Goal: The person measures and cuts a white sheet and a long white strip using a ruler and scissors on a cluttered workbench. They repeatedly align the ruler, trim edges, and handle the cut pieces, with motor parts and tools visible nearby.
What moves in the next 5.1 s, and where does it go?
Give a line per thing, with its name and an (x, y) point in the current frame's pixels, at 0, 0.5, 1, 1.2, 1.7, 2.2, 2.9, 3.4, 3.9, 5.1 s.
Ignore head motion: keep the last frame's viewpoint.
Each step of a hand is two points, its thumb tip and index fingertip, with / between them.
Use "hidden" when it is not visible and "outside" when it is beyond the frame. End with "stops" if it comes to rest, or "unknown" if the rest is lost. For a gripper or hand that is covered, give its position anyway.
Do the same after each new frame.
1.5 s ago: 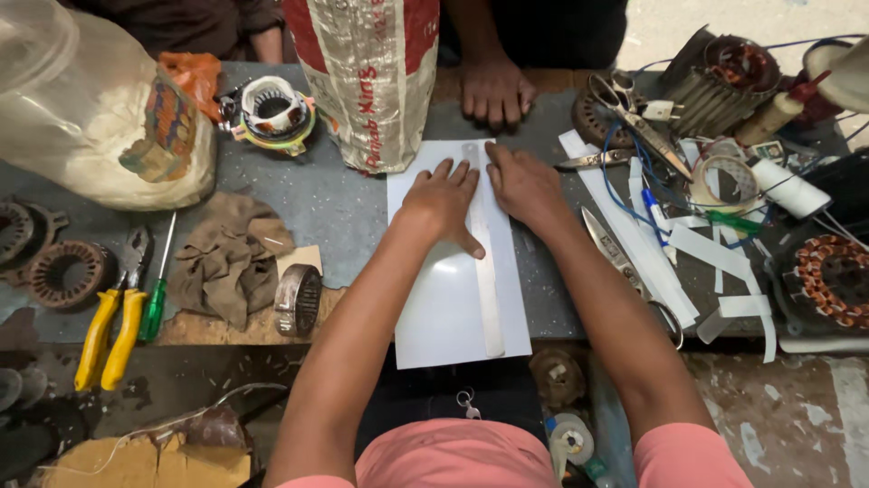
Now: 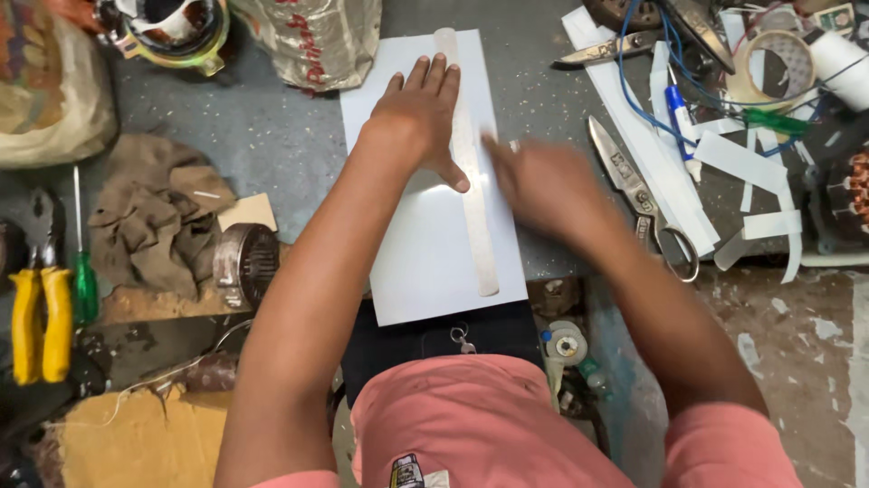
white sheet: (432, 183) (425, 182) (428, 185) (431, 183) (429, 186) (431, 189) (431, 184) (434, 180) (435, 184) (417, 117)
steel ruler: (468, 163) (466, 159) (468, 160) (470, 161) (469, 161) (470, 167) (470, 162) (472, 161) (474, 163) (471, 215)
small cutter blade: hidden (520, 161) (520, 161) (520, 161) (517, 154) (483, 66) hidden hidden hidden hidden
left hand: (458, 196)/(452, 64) (458, 196)/(450, 62) (460, 199)/(450, 64) (460, 198)/(451, 67) (460, 196)/(451, 64) (460, 196)/(452, 67) (462, 194)/(452, 63) (460, 185)/(454, 55) (462, 194)/(457, 65) (463, 243)/(451, 120)
right hand: (503, 167)/(491, 143) (484, 267)/(501, 244) (489, 270)/(505, 251) (542, 185)/(544, 180) (524, 164)/(539, 149) (496, 67)/(500, 64) (487, 129)/(478, 122) (469, 20)/(464, 13) (514, 237)/(503, 226) (482, 105)/(479, 99)

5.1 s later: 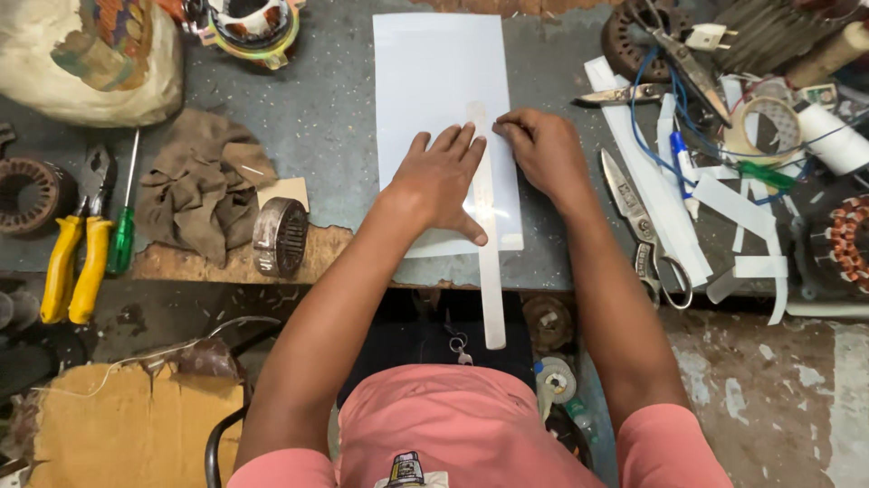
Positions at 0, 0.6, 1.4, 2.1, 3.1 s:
small white paper piece: hidden hidden (506, 242) (508, 240) (557, 257)
right hand: (504, 127)/(502, 122) (498, 125)/(494, 121) (498, 286)/(518, 281) (495, 283)/(518, 278) (502, 129)/(495, 122)

